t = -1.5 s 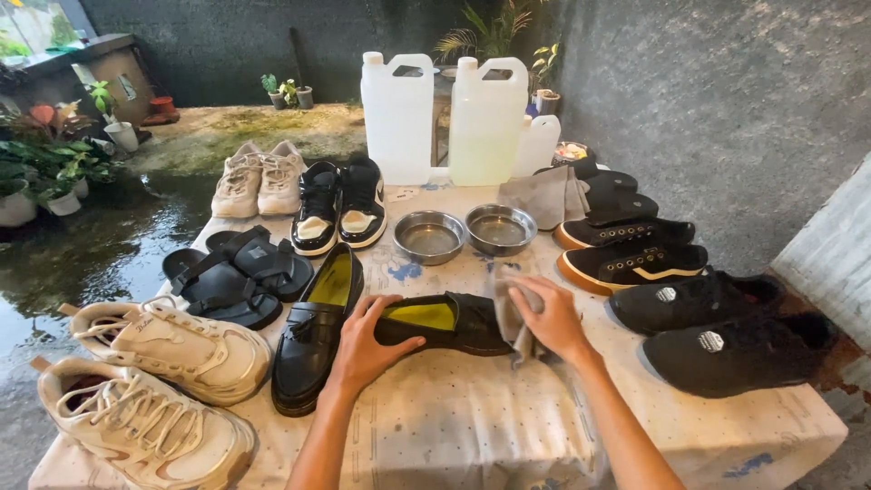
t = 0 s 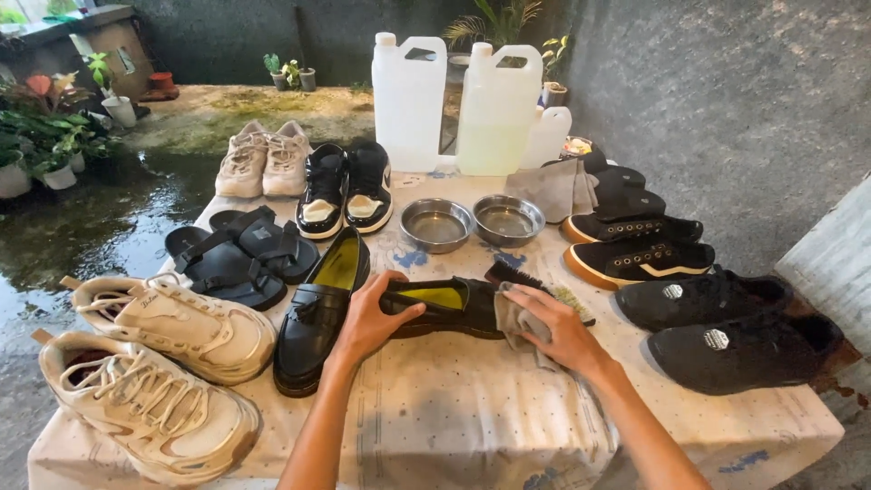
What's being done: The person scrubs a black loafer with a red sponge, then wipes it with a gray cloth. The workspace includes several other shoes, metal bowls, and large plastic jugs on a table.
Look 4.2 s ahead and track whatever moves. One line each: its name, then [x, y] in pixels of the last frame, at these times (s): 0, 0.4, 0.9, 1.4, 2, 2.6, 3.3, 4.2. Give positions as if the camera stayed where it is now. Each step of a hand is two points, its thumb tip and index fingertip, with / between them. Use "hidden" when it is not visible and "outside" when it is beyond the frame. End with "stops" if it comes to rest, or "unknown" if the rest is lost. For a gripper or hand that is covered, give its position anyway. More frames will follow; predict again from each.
black leather loafer: [449, 308] [449, 304] [445, 306] [452, 308] [456, 307] [460, 308] [465, 326] [461, 285]
gray cloth: [524, 324] [498, 317] [480, 313] [497, 302] [531, 314] [529, 321] [586, 309] [632, 349]
left hand: [425, 308]/[408, 279] [434, 334]/[410, 278] [433, 318]/[413, 283] [430, 313]/[418, 275] [422, 313]/[416, 279] [424, 318]/[417, 282] [428, 348]/[413, 272] [416, 289]/[378, 240]
right hand: [521, 327]/[505, 293] [487, 311]/[495, 272] [474, 318]/[465, 276] [474, 304]/[490, 256] [521, 320]/[513, 284] [512, 304]/[525, 291] [569, 279]/[589, 270] [512, 313]/[520, 272]

